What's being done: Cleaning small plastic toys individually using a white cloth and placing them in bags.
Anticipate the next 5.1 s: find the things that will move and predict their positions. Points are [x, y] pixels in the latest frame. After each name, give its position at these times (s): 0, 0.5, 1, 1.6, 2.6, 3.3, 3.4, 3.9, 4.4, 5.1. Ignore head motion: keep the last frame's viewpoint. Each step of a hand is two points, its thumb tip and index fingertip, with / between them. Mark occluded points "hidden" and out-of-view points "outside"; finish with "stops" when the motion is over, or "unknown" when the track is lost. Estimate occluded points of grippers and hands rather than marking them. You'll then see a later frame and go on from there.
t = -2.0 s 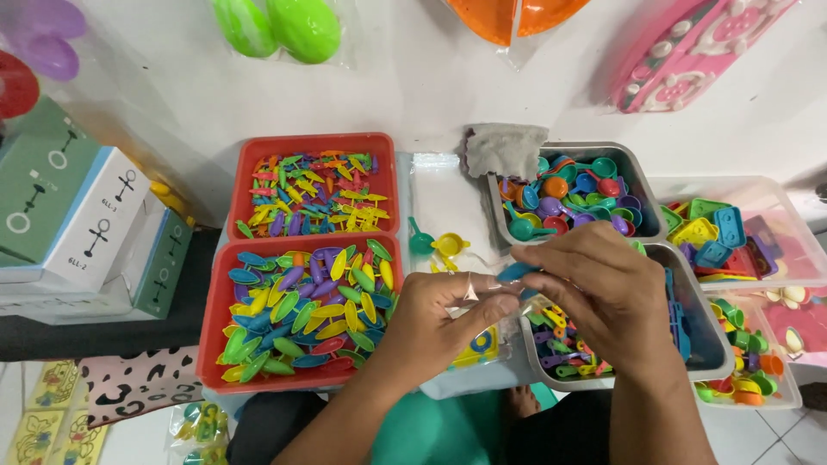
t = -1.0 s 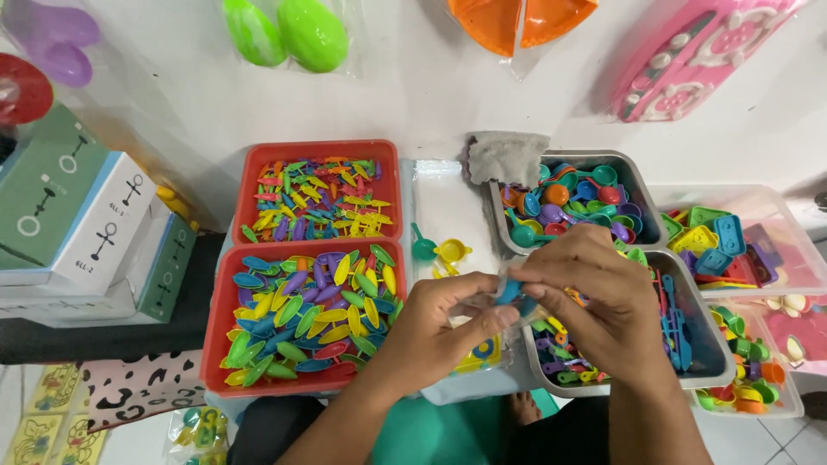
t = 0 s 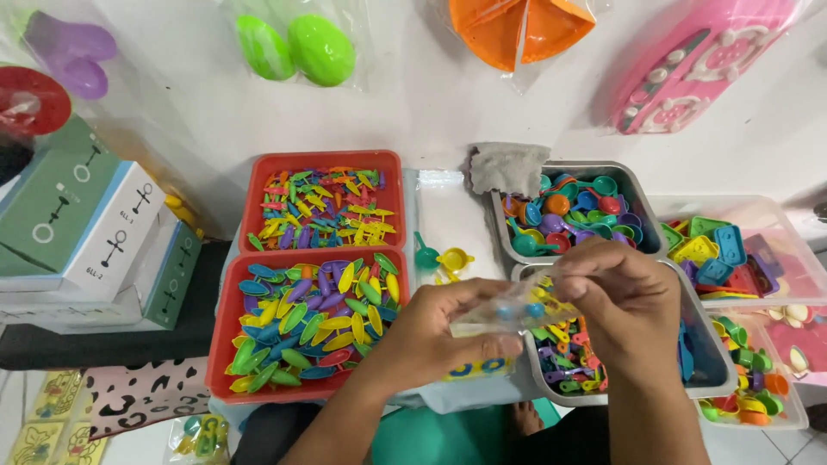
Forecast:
clear plastic zip bag: [507, 315] [535, 274] [554, 273] [539, 267] [531, 254] [522, 253] [522, 258] [481, 264] [455, 293] [452, 309]
pair of blue toy fish: [519, 311] [510, 317] [518, 299] [512, 313] [511, 285] [480, 300] [477, 303] [451, 352] [437, 364] [434, 381]
yellow toy stove with blue burners: [481, 366] [497, 360] [506, 370] [502, 359] [508, 321] [501, 309] [501, 305] [471, 357] [455, 364] [448, 373]
left hand: [510, 351]/[517, 302] [511, 345]/[521, 316] [519, 361]/[534, 336] [506, 350]/[519, 303] [505, 349]/[510, 306] [503, 341]/[500, 306] [502, 339]/[500, 303] [472, 281]/[484, 256] [450, 260]/[448, 250] [457, 276]/[461, 264]
right hand: [565, 286]/[571, 276] [522, 306]/[525, 296] [543, 287]/[537, 275] [530, 295]/[529, 284] [533, 283]/[526, 270] [504, 302]/[509, 271] [500, 310]/[499, 279] [484, 336]/[472, 330] [498, 262]/[495, 253] [496, 273]/[491, 266]

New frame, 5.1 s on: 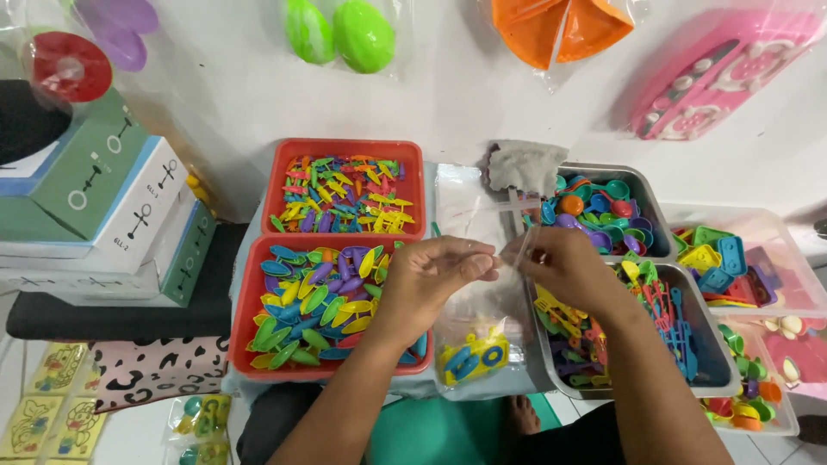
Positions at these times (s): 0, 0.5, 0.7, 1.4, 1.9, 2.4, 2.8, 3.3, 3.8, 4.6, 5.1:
clear plastic zip bag: [482, 294] [532, 304] [535, 304] [535, 297] [506, 295] [606, 230] [608, 230] [574, 231] [541, 260] [533, 249] [520, 238]
pair of blue toy fish: [461, 363] [487, 358] [491, 355] [490, 353] [483, 355] [509, 325] [507, 324] [501, 315] [500, 313] [503, 303] [499, 296]
yellow toy stove with blue burners: [476, 355] [502, 346] [505, 345] [504, 344] [498, 347] [533, 327] [530, 328] [522, 324] [520, 317] [522, 298] [516, 294]
pair of small yellow toy food pieces: hidden [613, 265] [601, 269] [576, 272] [541, 262] [630, 252] [609, 253] [564, 297] [548, 307] [541, 286] [533, 290]
left hand: [489, 262]/[492, 252] [532, 305]/[537, 289] [532, 307]/[537, 289] [529, 306]/[535, 288] [515, 287]/[522, 264] [538, 357]/[548, 317] [533, 348]/[541, 320] [526, 341]/[533, 308] [531, 335]/[524, 301] [506, 282]/[526, 263] [500, 269]/[525, 258]
right hand: [518, 265]/[513, 259] [634, 277]/[636, 256] [612, 286]/[613, 263] [592, 282]/[586, 268] [511, 327]/[509, 315] [576, 284]/[583, 275] [636, 250]/[591, 220] [601, 251]/[594, 233] [551, 295]/[545, 283] [552, 269]/[544, 256] [533, 276]/[533, 257]

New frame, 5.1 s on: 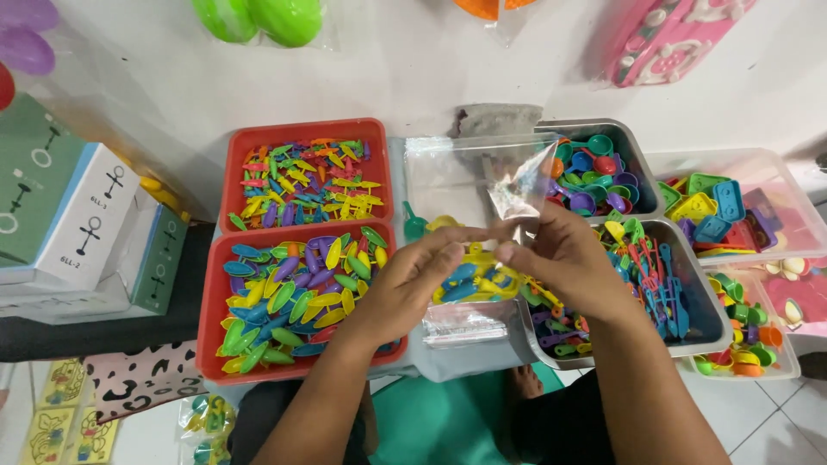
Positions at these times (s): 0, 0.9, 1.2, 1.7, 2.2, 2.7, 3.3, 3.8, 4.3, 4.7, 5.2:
clear plastic zip bag: [478, 217] [443, 267] [441, 272] [444, 274] [466, 277] [476, 276] [472, 274] [467, 278] [480, 275] [473, 256] [468, 253]
pair of blue toy fish: [460, 282] [435, 352] [430, 355] [427, 351] [439, 346] [446, 342] [443, 338] [441, 337] [450, 346] [452, 328] [446, 323]
yellow toy stove with blue burners: [478, 278] [450, 341] [444, 344] [441, 341] [453, 338] [463, 335] [459, 329] [457, 329] [469, 340] [465, 321] [460, 315]
pair of small yellow toy food pieces: [488, 274] [461, 341] [457, 339] hidden hidden hidden hidden hidden hidden hidden hidden
yellow toy pot: [443, 226] hidden hidden [550, 225] [565, 221] [570, 217] [505, 227] [487, 241] [477, 254] [467, 233] [455, 302]
left hand: [454, 254]/[485, 237] [430, 227]/[442, 204] [433, 232]/[446, 210] [445, 247]/[464, 229] [463, 244]/[474, 231] [476, 249]/[482, 237] [481, 259]/[481, 241] [488, 273]/[481, 236] [476, 266]/[480, 226] [453, 242]/[456, 205] [448, 248]/[458, 182]
right hand: [497, 256]/[495, 235] [498, 231]/[492, 219] [463, 214]/[472, 219] [544, 236]/[531, 213] [571, 217]/[579, 196] [587, 212]/[607, 194] [515, 236]/[539, 233] [491, 263]/[508, 241] [528, 247]/[587, 123] [525, 222]/[511, 226] [517, 222]/[520, 212]

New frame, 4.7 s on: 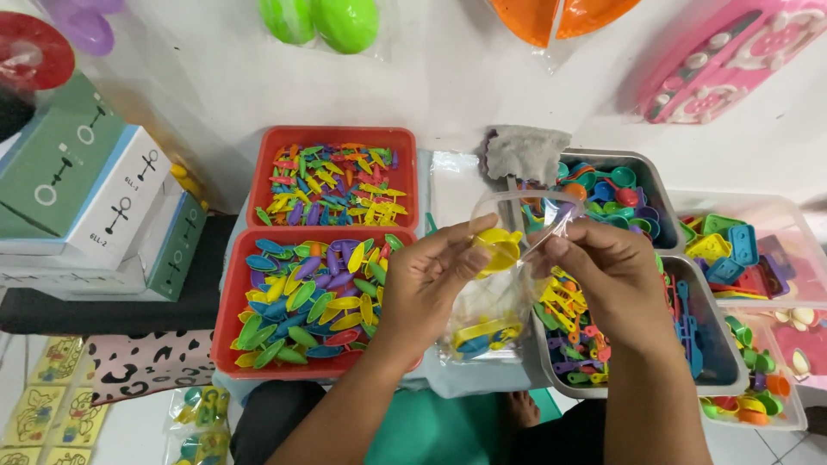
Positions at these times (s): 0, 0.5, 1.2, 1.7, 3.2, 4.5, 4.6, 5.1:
clear plastic zip bag: [501, 274] [498, 271] [474, 179] [408, 137] [617, 257] [550, 203] [550, 204] [534, 211]
pair of blue toy fish: [474, 345] [469, 339] [473, 294] [426, 269] hidden hidden hidden hidden
yellow toy stove with blue burners: [488, 338] [485, 332] [503, 287] [455, 253] [524, 305] [511, 306] stops
yellow toy pot: [496, 251] [478, 318] [460, 245] [411, 228] [516, 293] [486, 273] stops
teal toy pan: [432, 230] hidden hidden hidden outside [530, 274] stops
left hand: [486, 259]/[489, 222] [486, 265]/[495, 199] [486, 269]/[478, 234] [445, 247]/[429, 200] [537, 315]/[527, 294] [509, 297]/[506, 269] stops
right hand: [555, 245]/[540, 248] [547, 245]/[551, 235] [533, 268]/[524, 219] [468, 240]/[462, 226] [796, 243]/[795, 228] [535, 257]/[532, 261] [542, 245]/[537, 244] [526, 259]/[529, 246]

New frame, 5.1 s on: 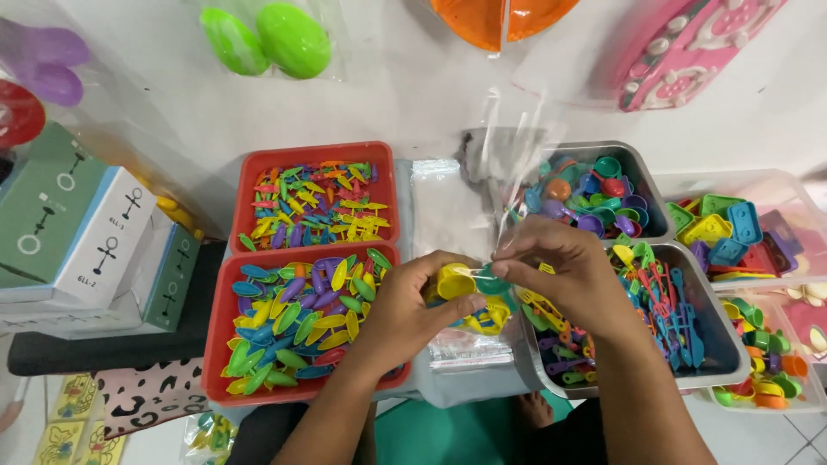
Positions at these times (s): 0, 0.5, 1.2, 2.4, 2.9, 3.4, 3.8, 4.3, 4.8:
clear plastic zip bag: [498, 220] [488, 212] [470, 270] [492, 260] [504, 254] [445, 275] [443, 273] [446, 285] [478, 265]
pair of blue toy fish: hidden [449, 308] [440, 311] [459, 293] [482, 291] [445, 297] [453, 302] [463, 308] [474, 315]
yellow toy stove with blue burners: [485, 315] [478, 302] [474, 306] [502, 299] [509, 296] [457, 304] [456, 297] [447, 318] [501, 313]
yellow toy pot: [455, 282] [455, 283] [452, 286] [460, 263] [479, 255] [428, 260] [445, 266] [447, 259] [460, 267]
teal toy pan: [491, 280] [493, 279] [491, 284] [503, 252] [516, 237] [451, 243] [461, 242] [475, 240] [490, 238]
left hand: [479, 304]/[477, 276] [443, 259]/[467, 248] [449, 267]/[427, 263] [495, 304]/[487, 279] [495, 306]/[480, 290] [353, 258]/[446, 212] [403, 264]/[473, 232] [459, 269]/[486, 227] [477, 283]/[491, 267]
right hand: [496, 267]/[497, 254] [521, 263]/[513, 254] [534, 266]/[544, 243] [546, 298]/[529, 226] [528, 295]/[525, 226] [477, 290]/[542, 193] [426, 301]/[424, 231] [447, 296]/[448, 213] [529, 278]/[523, 257]

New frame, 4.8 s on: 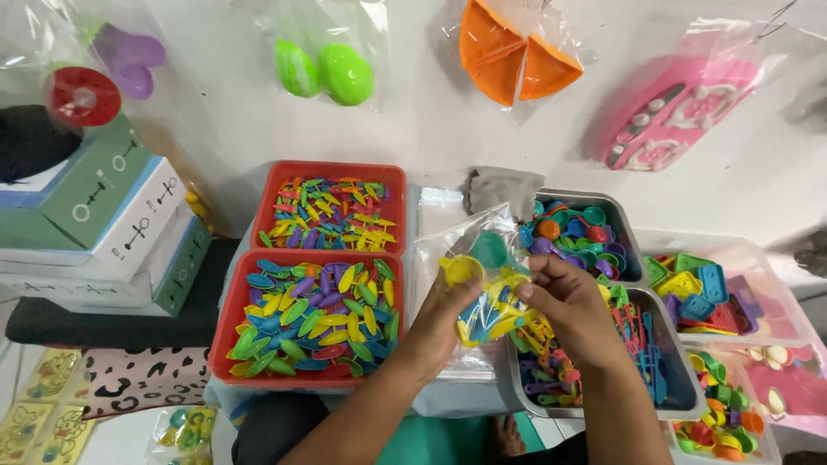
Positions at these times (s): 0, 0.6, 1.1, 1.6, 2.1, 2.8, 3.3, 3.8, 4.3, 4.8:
clear plastic zip bag: [478, 271] [290, 319] outside outside outside outside hidden hidden hidden hidden
pair of blue toy fish: [470, 314] [286, 370] outside outside outside hidden hidden hidden hidden hidden
yellow toy stove with blue burners: [494, 314] [335, 347] outside outside outside outside hidden hidden hidden hidden
yellow toy pot: [463, 271] [260, 341] outside outside outside hidden hidden hidden hidden hidden
teal toy pan: [490, 249] [305, 307] outside outside outside outside hidden hidden hidden hidden
green toy stove: hidden hidden hidden hidden hidden hidden hidden hidden [478, 146] [501, 120]
left hand: [478, 281]/[489, 272] [318, 384]/[297, 342] outside outside outside outside outside [243, 384]/[217, 344] [292, 450]/[297, 412] [326, 423]/[310, 383]
right hand: [519, 288]/[515, 272] [535, 315]/[532, 264] outside [345, 461]/[339, 440] [467, 419]/[446, 396] outside [348, 381]/[334, 322] [488, 166]/[489, 144] [525, 138]/[503, 107] [513, 135]/[502, 113]

